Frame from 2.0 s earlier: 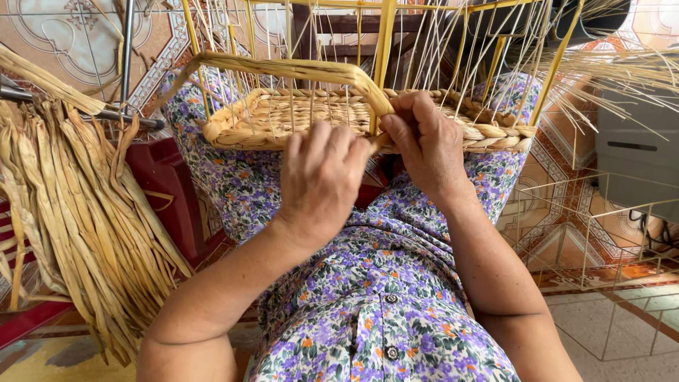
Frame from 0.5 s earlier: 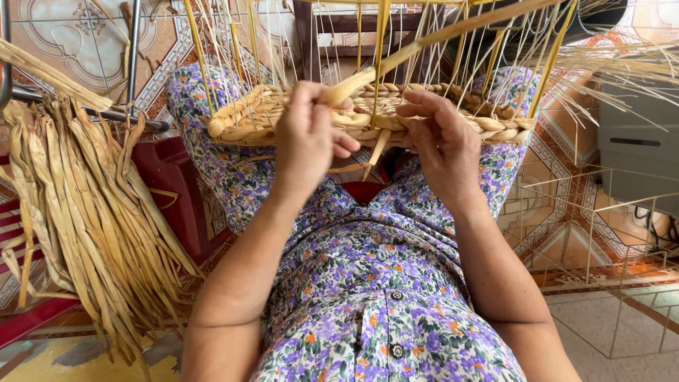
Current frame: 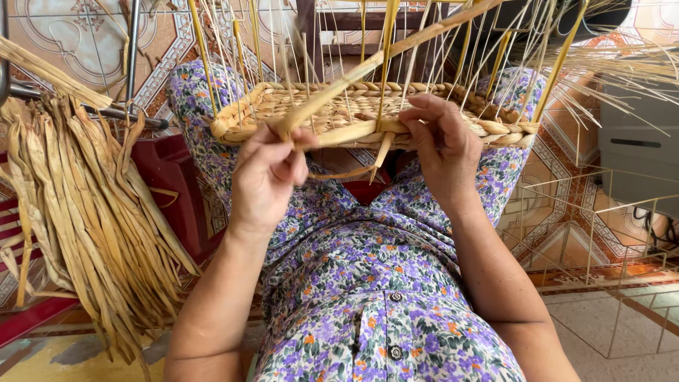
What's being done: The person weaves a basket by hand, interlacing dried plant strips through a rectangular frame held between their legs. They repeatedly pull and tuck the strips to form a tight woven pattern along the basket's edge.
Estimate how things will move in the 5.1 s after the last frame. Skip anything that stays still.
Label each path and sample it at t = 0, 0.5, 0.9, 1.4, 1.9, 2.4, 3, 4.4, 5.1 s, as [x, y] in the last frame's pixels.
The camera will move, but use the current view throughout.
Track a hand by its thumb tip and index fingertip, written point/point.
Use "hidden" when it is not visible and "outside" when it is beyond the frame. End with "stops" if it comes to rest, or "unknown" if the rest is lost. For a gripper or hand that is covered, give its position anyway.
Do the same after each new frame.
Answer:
long dried plant strip: [334, 89] [297, 146] [225, 166] [248, 172] [270, 176] [226, 182] [240, 182] [282, 193] [282, 193]
short thin dried plant strip: [337, 176] [337, 176] [337, 176] [358, 169] [302, 156] [236, 140] [320, 58] [270, 153] [270, 153]
left hand: [290, 137]/[300, 134] [272, 198]/[281, 176] [212, 184]/[234, 181] [365, 133]/[359, 105] [384, 167]/[367, 105] [351, 124]/[349, 117] [363, 113]/[362, 116] [147, 139]/[145, 133] [86, 131]/[76, 131]
right hand: [412, 120]/[415, 100] [404, 120]/[411, 107] [391, 112]/[399, 99] [391, 115]/[393, 104] [388, 110]/[386, 97] [365, 135]/[355, 110] [375, 117]/[375, 109] [457, 99]/[456, 97] [482, 105]/[480, 107]

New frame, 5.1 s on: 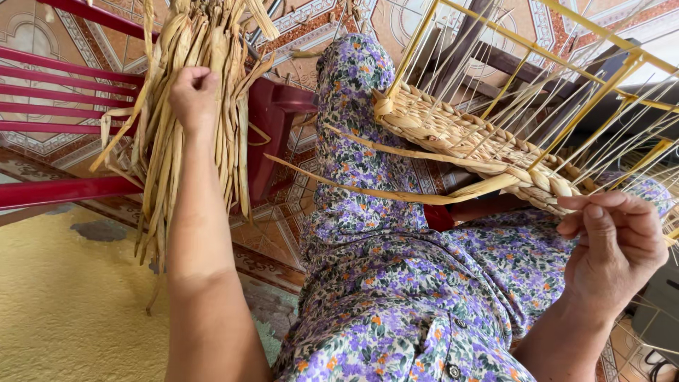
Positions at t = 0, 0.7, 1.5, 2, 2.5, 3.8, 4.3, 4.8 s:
woven basket with yellow wire frame: [509, 138] [509, 138] [513, 154] stops
long dried plant strip: [403, 196] [403, 196] [345, 184] [344, 184] [320, 185] [329, 126] [357, 120] [366, 111]
short thin dried plant strip: [414, 154] [414, 154] [375, 144] [368, 131] [368, 125] hidden hidden hidden
thick-ended dried plant strip: [199, 117] [256, 149] [314, 165] [326, 149] [321, 156] [400, 185] [406, 123] [412, 56]
left hand: [223, 45]/[215, 42] [385, 207]/[402, 195] [474, 170]/[477, 158] [473, 170]/[467, 158] [439, 176]/[466, 153] [400, 154]/[401, 136] [412, 163]/[431, 146] [455, 162]/[445, 146]
right hand: [598, 200]/[596, 201] [454, 262]/[478, 232] [489, 170]/[500, 174] [488, 185]/[496, 187] [520, 150]/[520, 154] [461, 158]/[469, 157] [472, 165]/[473, 151] [460, 146]/[471, 143]

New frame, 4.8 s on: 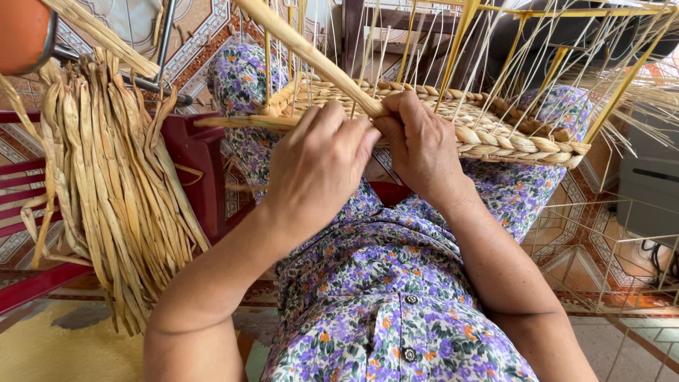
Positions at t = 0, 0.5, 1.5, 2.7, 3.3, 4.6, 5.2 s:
woven basket with yellow wire frame: [424, 108] [423, 111] [427, 91] [426, 95] [435, 107] stops
long dried plant strip: [260, 122] [257, 162] [322, 96] [301, 124] [257, 175] [242, 144] [241, 114]
short thin dried plant strip: hidden [358, 189] [350, 169] [346, 189] hidden hidden hidden
thick-ended dried plant strip: [302, 48] [281, 65] [320, 146] [301, 157] [247, 145] [232, 176] [222, 169]
left hand: [378, 134]/[364, 122] [381, 119]/[379, 126] [323, 117]/[334, 84] [271, 124]/[276, 146] [382, 163]/[364, 124] [342, 125]/[363, 125] [354, 149]/[336, 109]
right hand: [382, 116]/[390, 109] [391, 111]/[386, 111] [354, 112]/[362, 109] [362, 108]/[369, 102] [402, 110]/[408, 86] [383, 108]/[379, 98] [370, 118]/[361, 99]

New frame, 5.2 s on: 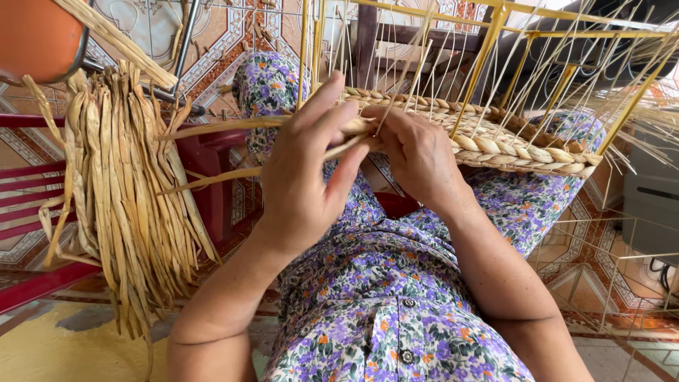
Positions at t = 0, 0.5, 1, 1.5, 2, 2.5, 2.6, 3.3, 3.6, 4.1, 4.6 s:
long dried plant strip: [255, 123] [246, 174] [183, 90] [302, 50] [195, 105] [248, 151] [230, 151] [362, 54] [268, 66] [208, 139] [203, 126]
thick-ended dried plant strip: [233, 175] [272, 120] [260, 137] [249, 154] [328, 167] [235, 112] [226, 116] [236, 119] [248, 145] [314, 156] [283, 144]
left hand: [364, 158]/[348, 120] [352, 151]/[362, 135] [353, 142]/[330, 122] [376, 85]/[378, 99] [333, 141]/[316, 125] [344, 148]/[340, 128] [333, 138]/[326, 137] [360, 96]/[358, 99] [366, 138]/[358, 123] [309, 140]/[297, 108] [312, 135]/[314, 121]
right hand: [379, 130]/[370, 111] [389, 122]/[401, 102] [372, 128]/[373, 118] [396, 112]/[396, 109] [377, 128]/[380, 122] [390, 112]/[396, 112] [365, 151]/[371, 117] [373, 110]/[378, 107] [355, 112]/[350, 106] [361, 111]/[365, 105] [341, 143]/[340, 111]

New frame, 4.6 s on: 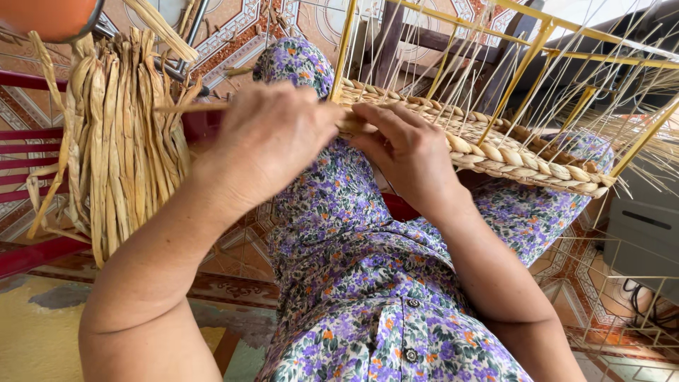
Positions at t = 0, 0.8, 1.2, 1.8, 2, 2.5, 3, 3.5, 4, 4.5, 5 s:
woven basket with yellow wire frame: [472, 123] [478, 124] [477, 116] [487, 118] [481, 122] stops
long dried plant strip: [217, 107] [361, 41] [236, 146] [248, 141] [242, 149] [359, 35] [367, 21] [351, 33] [352, 29] [276, 82] [241, 65]
thick-ended dried plant strip: [296, 135] [236, 102] [241, 105] [247, 110] [255, 111] [224, 120] [303, 163] [295, 187] [296, 188] [269, 172] [207, 185]
left hand: [327, 129]/[329, 115] [380, 97]/[377, 97] [357, 99]/[327, 78] [359, 117]/[363, 93] [345, 117]/[350, 94] [348, 129]/[337, 108] [356, 62]/[368, 56] [344, 65]/[357, 67] [314, 64]/[320, 52] [236, 163]/[238, 154] [347, 131]/[331, 118]
right hand: [356, 140]/[359, 108] [368, 100]/[369, 96] [388, 94]/[390, 82] [408, 89]/[395, 84] [387, 119]/[378, 96] [367, 99]/[370, 88] [349, 74]/[354, 73] [338, 81]/[332, 77] [363, 74]/[354, 59] [311, 115]/[335, 95] [288, 91]/[293, 74]

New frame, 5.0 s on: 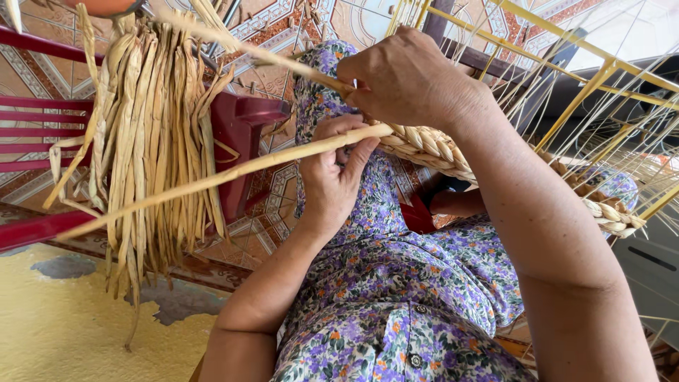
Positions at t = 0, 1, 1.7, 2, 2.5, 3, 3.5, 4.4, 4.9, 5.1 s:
woven basket with yellow wire frame: [515, 146] [510, 151] [505, 154] [500, 154] [488, 157] [500, 146] stops
long dried plant strip: [281, 62] [315, 50] [398, 55] [410, 60] [369, 85] [425, 249] [464, 267] [380, 249] [431, 270] [448, 262]
thick-ended dried plant strip: [228, 175] [303, 173] [270, 96] [275, 92] [245, 99] [414, 122] [445, 170] [370, 172] [429, 141] [417, 154]
left hand: [374, 138]/[360, 124] [368, 80]/[357, 65] [379, 113]/[389, 99] [382, 120]/[382, 102] [349, 132]/[345, 124] [361, 117]/[383, 103] [387, 120]/[386, 110] [393, 118]/[383, 123] [391, 128]/[399, 116] [384, 111]/[393, 112]
right hand: [324, 93]/[330, 76] [342, 121]/[345, 109] [380, 71]/[388, 45] [389, 80]/[404, 68] [367, 137]/[365, 90] [396, 207]/[398, 207] [391, 150]/[398, 124] [382, 156]/[381, 141] [465, 156]/[471, 154] [451, 180]/[461, 176]

